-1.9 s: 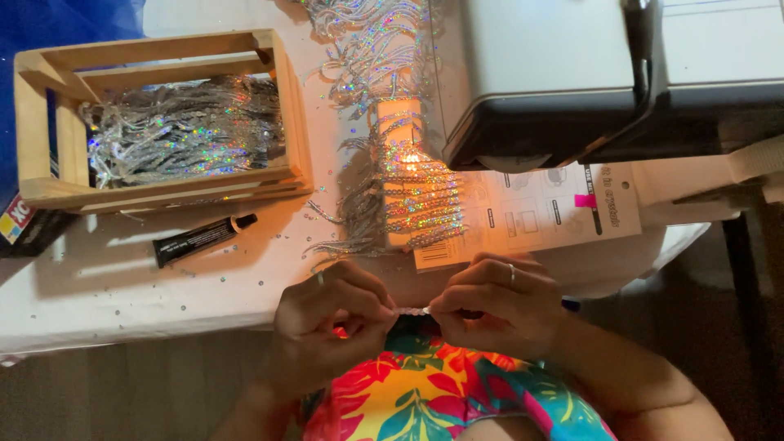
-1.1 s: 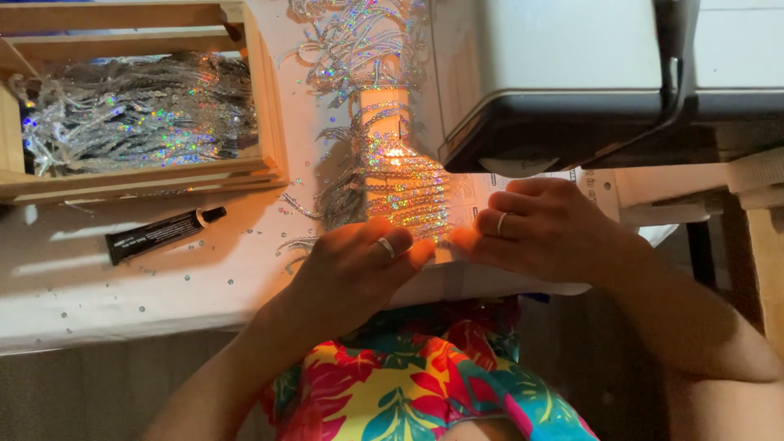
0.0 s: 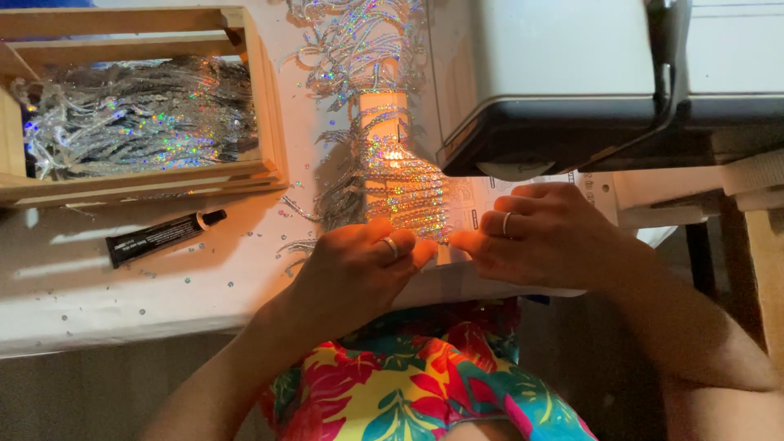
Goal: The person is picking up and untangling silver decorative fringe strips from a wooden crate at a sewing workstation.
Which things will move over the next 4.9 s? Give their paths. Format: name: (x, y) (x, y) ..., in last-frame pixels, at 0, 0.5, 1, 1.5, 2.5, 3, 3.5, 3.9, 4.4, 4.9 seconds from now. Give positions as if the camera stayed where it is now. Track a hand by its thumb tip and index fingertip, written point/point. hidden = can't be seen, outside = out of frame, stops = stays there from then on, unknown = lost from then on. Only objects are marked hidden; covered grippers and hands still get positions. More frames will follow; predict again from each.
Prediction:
silver sequin fringe strip: (440, 243) (435, 241) (404, 248) (371, 254) (367, 260) stops
silver sequin fringe strip: hidden hidden hidden hidden hidden (130, 92) (41, 90) outside (171, 276) (176, 281)
left hand: (425, 251)/(414, 253) (413, 250)/(417, 249) (372, 253)/(389, 246) (309, 259)/(299, 254) (165, 113)/(164, 105) (119, 83)/(125, 85) outside/(5, 50) outside (94, 246)/(111, 213) (107, 251)/(122, 218)
right hand: (466, 249)/(475, 247) (461, 251)/(466, 246) (463, 256)/(462, 243) (473, 260)/(449, 243) (484, 258)/(455, 240) (492, 249)/(462, 242) (486, 249)/(506, 253) (437, 305)/(463, 303) (253, 351)/(252, 293) (256, 331)/(251, 323)

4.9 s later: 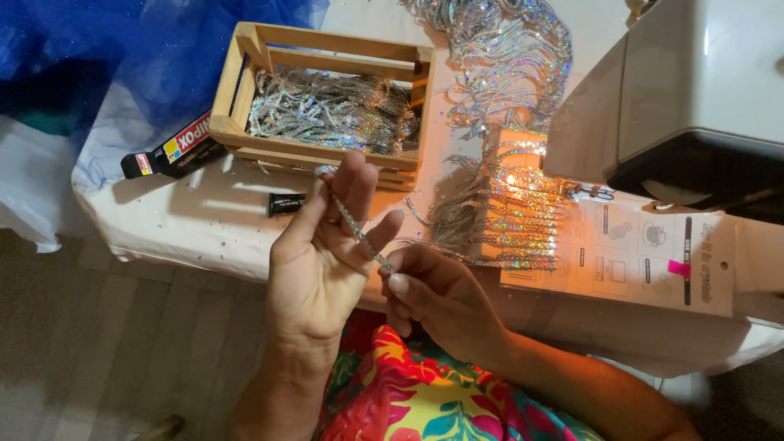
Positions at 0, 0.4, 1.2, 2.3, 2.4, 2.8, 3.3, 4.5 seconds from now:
silver sequin fringe strip: (353, 225) (346, 243) (467, 297) (483, 331) (482, 331) (489, 334) (472, 300) (487, 320)
left hand: (316, 191)/(336, 171) (307, 196)/(319, 184) (440, 280)/(447, 274) (506, 343)/(503, 345) (505, 343)/(501, 345) (496, 340)/(500, 342) (450, 273)/(460, 269) (510, 334)/(513, 325)
right hand: (395, 281)/(390, 275) (406, 282)/(406, 287) (559, 313)/(566, 316) (516, 343)/(519, 347) (516, 343)/(519, 347) (515, 340)/(520, 345) (490, 361)/(468, 317) (527, 335)/(517, 329)

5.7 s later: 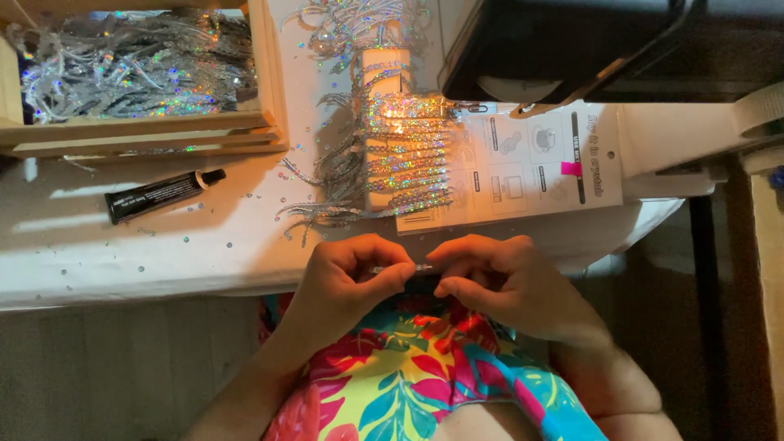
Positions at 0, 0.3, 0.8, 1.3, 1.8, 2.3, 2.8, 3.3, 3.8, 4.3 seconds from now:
silver sequin fringe strip: (394, 268) (395, 268) (415, 236) (440, 222) (443, 216) (442, 215) (441, 212) (420, 215) (386, 214) (375, 217)
left hand: (412, 269)/(410, 270) (413, 269)/(411, 271) (415, 239)/(414, 225) (412, 228)/(436, 215) (409, 225)/(429, 213) (411, 228)/(435, 210) (414, 230)/(435, 213) (408, 223)/(400, 227) (374, 221)/(369, 209) (263, 200)/(248, 193)
right hand: (445, 286)/(428, 265) (434, 276)/(426, 273) (461, 233)/(465, 230) (450, 217)/(464, 207) (461, 213)/(467, 205) (475, 227)/(459, 216) (477, 238)/(459, 212) (470, 242)/(451, 209) (467, 240)/(459, 211) (474, 233)/(457, 213)

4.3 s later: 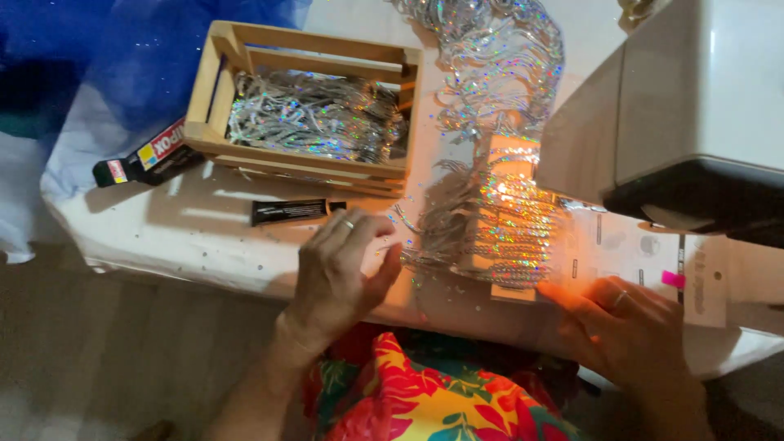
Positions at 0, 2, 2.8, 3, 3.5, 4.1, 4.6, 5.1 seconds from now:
silver sequin fringe strip: hidden hidden (466, 325) (467, 324) (479, 326) (539, 293) stops
right hand: (559, 312)/(546, 290) (597, 305)/(571, 292) (471, 380)/(498, 345) (478, 356)/(501, 343) (508, 340)/(513, 345) (568, 290)/(566, 302) (569, 288)/(568, 297) (551, 314)/(552, 299)

